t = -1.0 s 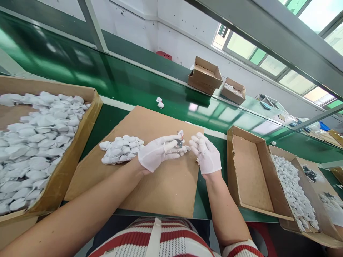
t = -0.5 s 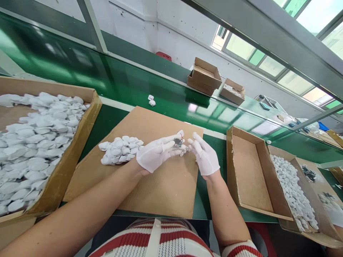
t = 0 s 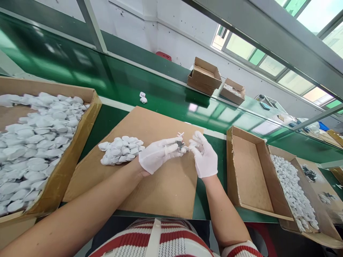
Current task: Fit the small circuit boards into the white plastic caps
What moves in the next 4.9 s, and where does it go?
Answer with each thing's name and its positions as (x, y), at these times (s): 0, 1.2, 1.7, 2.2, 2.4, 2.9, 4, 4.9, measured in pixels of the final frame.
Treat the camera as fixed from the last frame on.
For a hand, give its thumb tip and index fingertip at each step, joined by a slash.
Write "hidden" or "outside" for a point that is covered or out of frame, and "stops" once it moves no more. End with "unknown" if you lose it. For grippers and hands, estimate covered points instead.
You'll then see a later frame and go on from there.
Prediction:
small green circuit board: (179, 144) (176, 144) (179, 147) (177, 151) (179, 148) (180, 149) hidden (178, 149)
white plastic cap: (192, 144) (179, 144) (182, 147) (178, 150) (181, 149) (181, 148) (176, 152) (180, 151)
left hand: (181, 144)/(185, 139) (177, 143)/(182, 142) (181, 148)/(185, 147) (181, 154)/(176, 157) (178, 147)/(182, 150) (178, 147)/(182, 148) unknown
right hand: (189, 145)/(194, 133) (175, 154)/(171, 139) (180, 150)/(186, 134) (173, 155)/(171, 151) (176, 152)/(179, 138) (180, 151)/(179, 140) (168, 160)/(172, 156) (177, 155)/(179, 145)

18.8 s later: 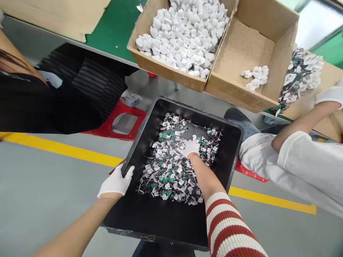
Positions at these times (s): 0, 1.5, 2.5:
large black plastic bin: (174, 173) (171, 175) (175, 156)
heap of small circuit boards: (176, 164) (170, 170) (172, 160)
left hand: (133, 166)/(125, 166) (128, 165)/(124, 165) (122, 167)/(118, 165)
right hand: (179, 149)/(184, 141) (192, 137)/(196, 132) (160, 201)/(156, 196)

